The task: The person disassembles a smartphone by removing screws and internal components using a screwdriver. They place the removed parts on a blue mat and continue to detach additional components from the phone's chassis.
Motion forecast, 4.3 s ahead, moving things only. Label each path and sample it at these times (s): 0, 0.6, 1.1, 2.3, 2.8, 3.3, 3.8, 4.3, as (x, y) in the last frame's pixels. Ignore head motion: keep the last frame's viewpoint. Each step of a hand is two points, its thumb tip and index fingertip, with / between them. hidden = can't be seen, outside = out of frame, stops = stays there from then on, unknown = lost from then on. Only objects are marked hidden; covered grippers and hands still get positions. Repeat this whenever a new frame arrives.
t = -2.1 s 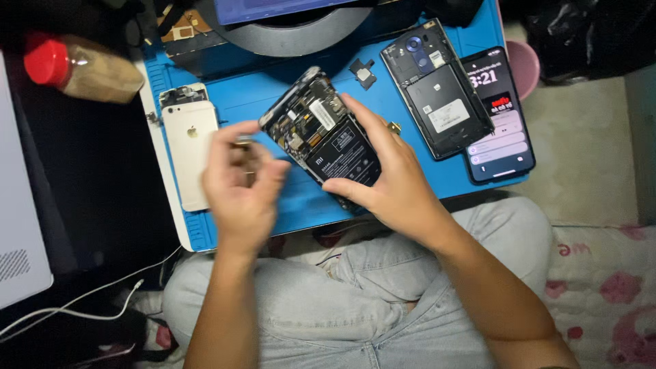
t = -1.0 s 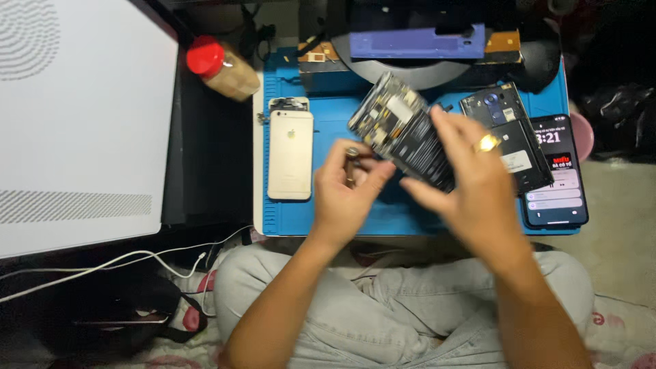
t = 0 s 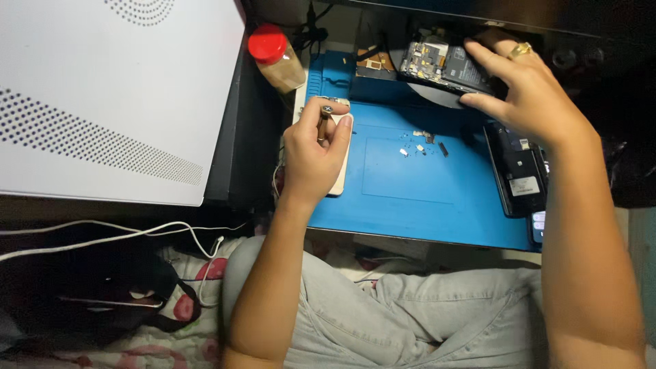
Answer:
brass precision screwdriver: (325, 123) (308, 112) (305, 112) (282, 112) (294, 112) (383, 166) (384, 157) (389, 166)
gold iPhone back housing: (338, 169) (338, 169) (338, 169) (325, 134) (377, 145) (448, 201) (433, 198) (441, 188)
left hand: (347, 118)/(346, 118) (321, 118)/(315, 116) (314, 114)/(311, 111) (293, 106)/(292, 104) (310, 106)/(311, 106) (404, 171)/(406, 169) (409, 162)/(414, 153) (413, 183)/(415, 164)
right hand: (467, 101)/(470, 43) (468, 92)/(468, 47) (456, 100)/(471, 46) (300, 156)/(337, 120) (381, 166)/(381, 122) (466, 195)/(405, 189) (421, 224)/(409, 189) (417, 215)/(439, 181)

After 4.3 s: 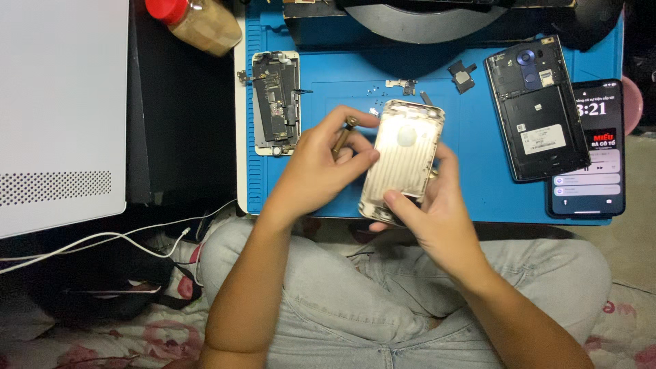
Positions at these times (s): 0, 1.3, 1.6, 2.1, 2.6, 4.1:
brass precision screwdriver: (343, 136) (284, 122) (288, 116) (308, 117) (323, 116) (360, 143)
left hand: (377, 154)/(377, 130) (300, 115)/(329, 118) (264, 96)/(301, 112) (302, 102)/(318, 114) (336, 114)/(353, 126) (372, 151)/(349, 163)
right hand: (385, 194)/(418, 145) (389, 210)/(396, 152) (393, 201)/(393, 156) (429, 107)/(441, 94) (431, 115)/(445, 125) (375, 205)/(389, 174)

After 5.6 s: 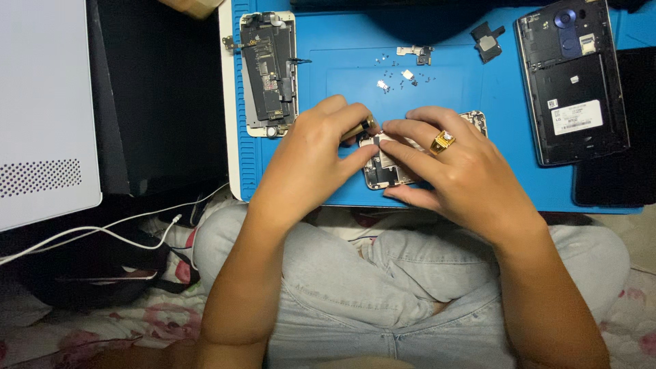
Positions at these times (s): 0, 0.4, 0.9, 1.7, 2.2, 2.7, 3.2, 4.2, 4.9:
brass precision screwdriver: (363, 126) (367, 127) (335, 102) (296, 89) (294, 91) (355, 63) (388, 73) (371, 99) (373, 101)
left hand: (375, 150)/(368, 136) (375, 155)/(369, 140) (346, 99)/(352, 104) (304, 79)/(340, 91) (272, 70)/(312, 74) (371, 68)/(362, 51) (399, 78)/(398, 65) (382, 107)/(376, 87) (386, 111)/(379, 91)
right hand: (385, 186)/(385, 141) (385, 187)/(386, 142) (386, 184)/(384, 149) (385, 187)/(386, 149) (386, 189)/(385, 149) (386, 189)/(392, 153) (386, 190)/(388, 151) (430, 117)/(433, 127) (431, 118)/(434, 130)

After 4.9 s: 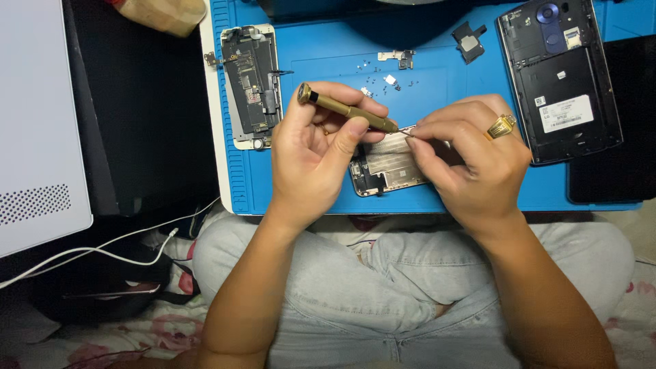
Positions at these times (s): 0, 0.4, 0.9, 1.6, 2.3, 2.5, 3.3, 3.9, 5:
brass precision screwdriver: (351, 111) (354, 113) (362, 115) (316, 110) (345, 115) (345, 116) hidden hidden hidden
left hand: (363, 120)/(356, 100) (366, 121)/(361, 102) (374, 126)/(371, 104) (334, 128)/(293, 83) (353, 132)/(333, 91) (355, 132)/(336, 91) (362, 135)/(356, 114) (353, 136)/(355, 126) (354, 131)/(354, 125)
right hand: (414, 123)/(418, 134) (412, 124)/(420, 137) (419, 130)/(422, 140) (369, 181)/(378, 183) (382, 178)/(373, 170) (382, 177)/(373, 169) (382, 175)/(378, 174) (382, 176)/(368, 164) (383, 174)/(368, 161)

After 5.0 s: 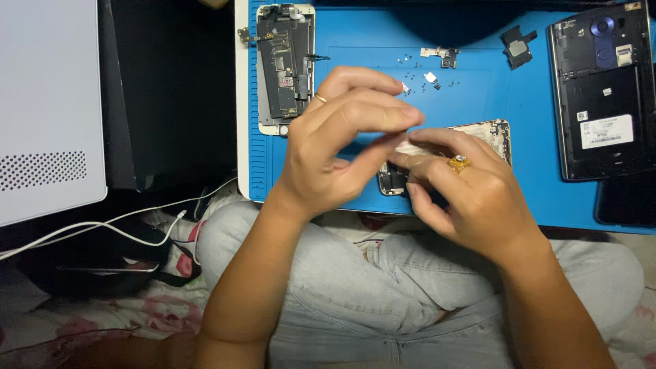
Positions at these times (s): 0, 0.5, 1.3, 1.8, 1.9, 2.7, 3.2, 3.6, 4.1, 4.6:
brass precision screwdriver: hidden hidden (388, 101) (398, 126) (399, 126) (403, 132) (384, 121) (374, 115) (393, 127) (397, 129)
left hand: (404, 127)/(408, 120) (409, 129)/(408, 120) (398, 126)/(386, 67) (408, 142)/(373, 79) (408, 144)/(375, 81) (415, 152)/(384, 93) (397, 137)/(356, 74) (389, 134)/(359, 87) (400, 139)/(393, 104) (404, 135)/(404, 106)
right hand: (414, 174)/(401, 159) (414, 174)/(402, 162) (428, 156)/(436, 163) (423, 159)/(431, 164) (422, 159)/(432, 164) (424, 157)/(429, 163) (402, 179)/(425, 144) (395, 187)/(419, 142) (393, 180)/(404, 139) (394, 180)/(407, 141)

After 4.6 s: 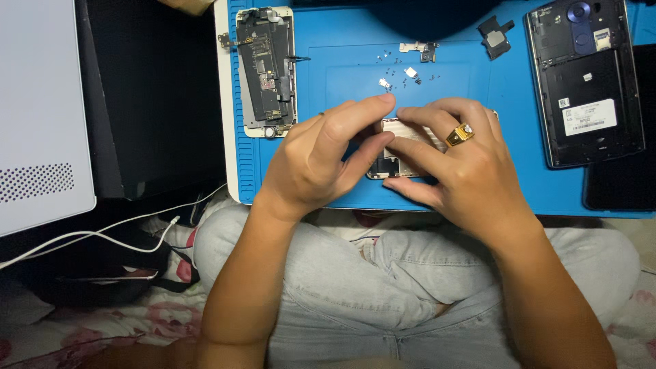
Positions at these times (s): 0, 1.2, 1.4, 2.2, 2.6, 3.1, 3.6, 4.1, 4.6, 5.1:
brass precision screwdriver: (377, 125) hidden hidden hidden hidden hidden hidden hidden (321, 90) (351, 72)
left hand: (386, 131)/(381, 102) (394, 143)/(392, 131) (398, 149)/(394, 135) (395, 148)/(393, 138) (386, 142)/(396, 141) (398, 154)/(397, 135) (382, 138)/(398, 142) (386, 143)/(398, 134) (342, 87)/(342, 61) (371, 80)/(345, 42)
right hand: (380, 176)/(391, 137) (380, 175)/(389, 139) (381, 174)/(390, 138) (379, 175)/(392, 140) (382, 173)/(388, 132) (382, 169)/(389, 131) (380, 173)/(391, 128) (380, 173)/(393, 127) (390, 172)/(372, 135) (390, 173)/(379, 136)

